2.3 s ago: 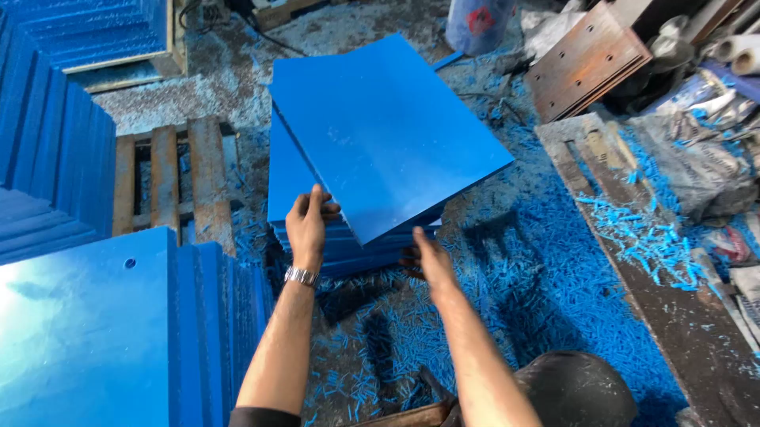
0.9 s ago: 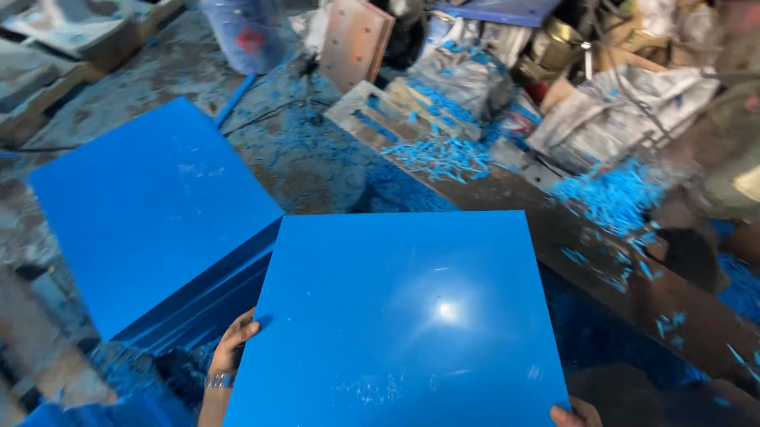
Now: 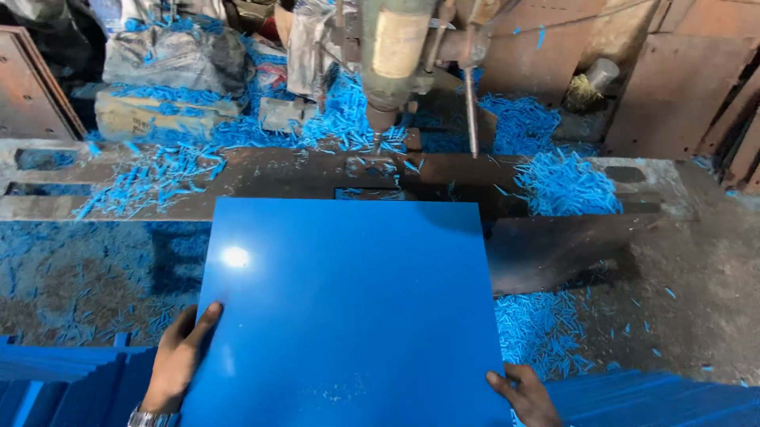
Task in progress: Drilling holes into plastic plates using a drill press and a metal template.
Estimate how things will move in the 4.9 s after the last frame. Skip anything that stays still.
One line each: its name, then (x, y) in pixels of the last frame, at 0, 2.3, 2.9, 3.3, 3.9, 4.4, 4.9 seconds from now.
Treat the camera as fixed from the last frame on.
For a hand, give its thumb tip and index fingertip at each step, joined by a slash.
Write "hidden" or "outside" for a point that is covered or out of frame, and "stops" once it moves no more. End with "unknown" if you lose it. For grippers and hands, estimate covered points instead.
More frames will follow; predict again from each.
blue plastic plate: (347, 320) (291, 306) hidden hidden hidden hidden hidden
brown metal template with four holes: (558, 251) (583, 278) (377, 293) (367, 301) (354, 305) (349, 301) (347, 303)
left hand: (213, 311)/(212, 308) (376, 297)/(387, 301) (190, 338)/(194, 354) (193, 338)/(196, 352) (192, 348)/(186, 349) (35, 337)/(42, 348) (202, 353)/(205, 360)
right hand: (493, 375)/(492, 372) (754, 289)/(721, 297) (528, 278)/(529, 292) (506, 281)/(505, 284) (500, 288)/(495, 288) (579, 267)/(594, 288) (501, 349)/(498, 357)

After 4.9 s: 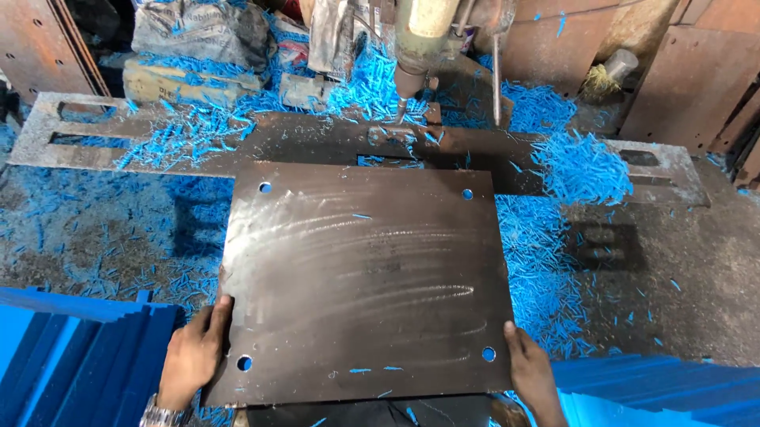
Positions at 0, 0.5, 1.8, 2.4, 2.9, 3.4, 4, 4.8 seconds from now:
brown metal template with four holes: (362, 275) (394, 274) (390, 281) (391, 277) (390, 280) (374, 281) (332, 264) (324, 243)
left hand: (224, 308)/(224, 317) (245, 327)/(226, 290) (258, 286)/(239, 243) (256, 274)/(243, 237) (249, 268)/(251, 238) (230, 287)/(236, 298) (198, 299)/(205, 305) (193, 301)/(200, 310)
right hand: (509, 329)/(504, 339) (527, 338)/(535, 309) (518, 287)/(519, 251) (523, 290)/(519, 250) (525, 292)/(525, 252) (505, 315)/(506, 314) (462, 246)/(468, 259) (475, 262)/(471, 283)

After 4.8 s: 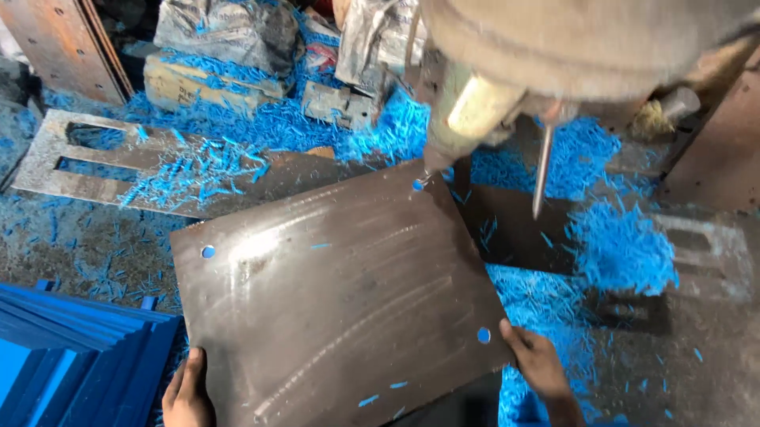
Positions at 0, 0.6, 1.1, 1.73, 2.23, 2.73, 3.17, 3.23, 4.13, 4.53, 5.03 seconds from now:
brown metal template with four holes: (338, 291) (345, 291) (349, 295) (357, 289) stops
drill press feed lever: (620, 58) (620, 58) (620, 58) (620, 58) (606, 118) (594, 177) (576, 179) (574, 178) (568, 174) (564, 175) (561, 161)
left hand: (196, 356)/(203, 361) (210, 342)/(198, 341) (388, 212)/(346, 175) (415, 201)/(373, 160) (421, 209)/(372, 158) (421, 207)/(372, 158) (422, 206)/(373, 162) (421, 206)/(373, 161) (417, 204)/(375, 159) (416, 204)/(375, 159) (423, 206)/(374, 155)
right hand: (504, 328)/(499, 348) (516, 320)/(514, 322) (514, 318)/(509, 312) (702, 143)/(707, 150) unknown

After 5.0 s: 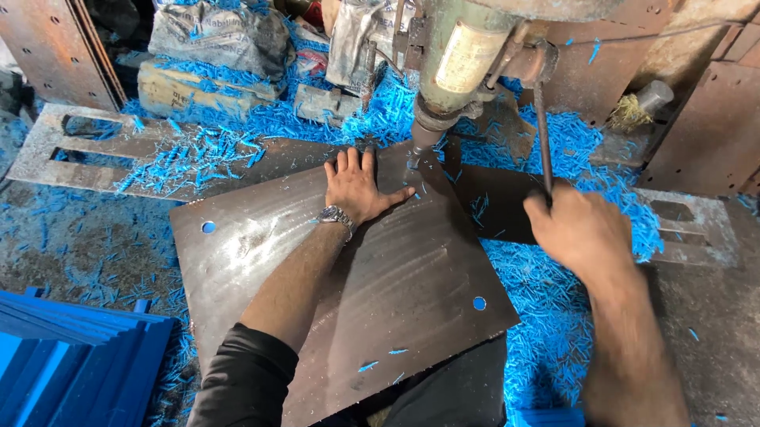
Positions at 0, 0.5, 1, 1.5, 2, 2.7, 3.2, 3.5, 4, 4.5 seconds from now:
drill press feed lever: (544, 142) (536, 132) (539, 135) (528, 134) (526, 132) (523, 127) (517, 133) (512, 132) (511, 126) (511, 125)
right hand: (536, 202)/(555, 216) (528, 171)/(521, 212) (522, 172)/(516, 215) (511, 168)/(502, 203) (508, 167)/(497, 200) (499, 164)/(489, 194) (489, 173)/(481, 193) (488, 175)/(477, 195) (484, 164)/(478, 178) (490, 154)/(482, 170)

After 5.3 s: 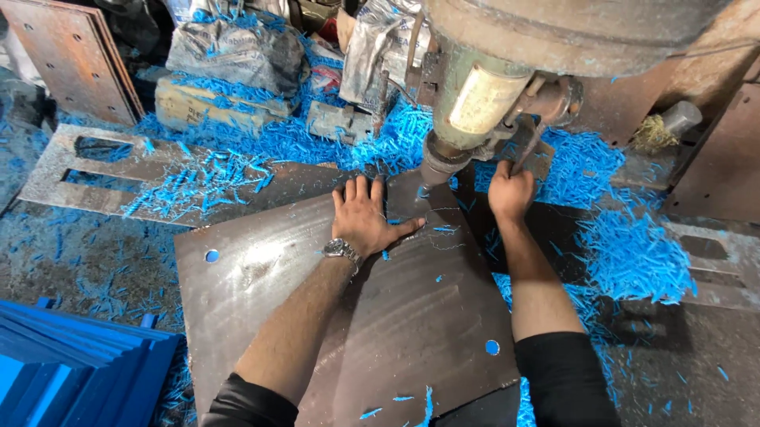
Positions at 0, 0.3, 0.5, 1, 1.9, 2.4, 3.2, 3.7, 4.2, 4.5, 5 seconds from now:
brown metal template with four holes: (354, 308) (354, 310) (353, 308) (357, 307) (353, 302) (351, 298) (349, 296) (350, 301) (348, 303) (343, 308) (339, 337)
drill press feed lever: (530, 145) (528, 143) (527, 139) (521, 135) (520, 128) (510, 122) (508, 116) (514, 123) (523, 155) (644, 170) (627, 66)
left hand: (419, 226)/(377, 181) (418, 227)/(377, 181) (418, 225)/(377, 179) (419, 223)/(376, 178) (415, 224)/(374, 178) (413, 223)/(371, 180) (412, 222)/(368, 179) (412, 224)/(370, 178) (407, 227)/(369, 182) (414, 229)/(367, 184) (425, 268)/(390, 213)
right hand: (507, 163)/(499, 179) (509, 157)/(501, 170) (508, 154)/(500, 166) (513, 141)/(500, 152) (500, 127)/(502, 123) (499, 117)/(496, 109) (490, 111)/(498, 107) (485, 128)/(496, 129) (478, 188)/(500, 193) (740, 160)/(609, 217) (546, 243)/(520, 270)

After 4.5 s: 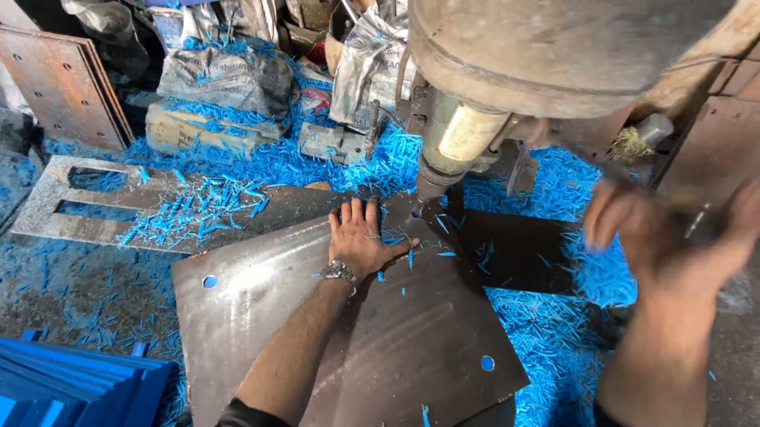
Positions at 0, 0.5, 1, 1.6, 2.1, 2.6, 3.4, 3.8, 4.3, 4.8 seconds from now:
brown metal template with four holes: (348, 321) (344, 351) (351, 389) (361, 396) (367, 379) (345, 342) (325, 365) (342, 364) (361, 340) (357, 346)
drill press feed lever: (641, 190) (633, 106) stops
left hand: (416, 242)/(369, 197) (428, 281)/(393, 227) (570, 388)/(564, 357) outside outside (167, 377)/(143, 358) (190, 363)/(186, 349) (226, 336)/(213, 321) (242, 296)/(240, 278) (243, 296)/(240, 278)
right hand: (734, 187)/(608, 237) (547, 259)/(522, 285) (611, 362)/(580, 379) (509, 385)/(517, 394) (505, 407)/(513, 404) outside outside unknown

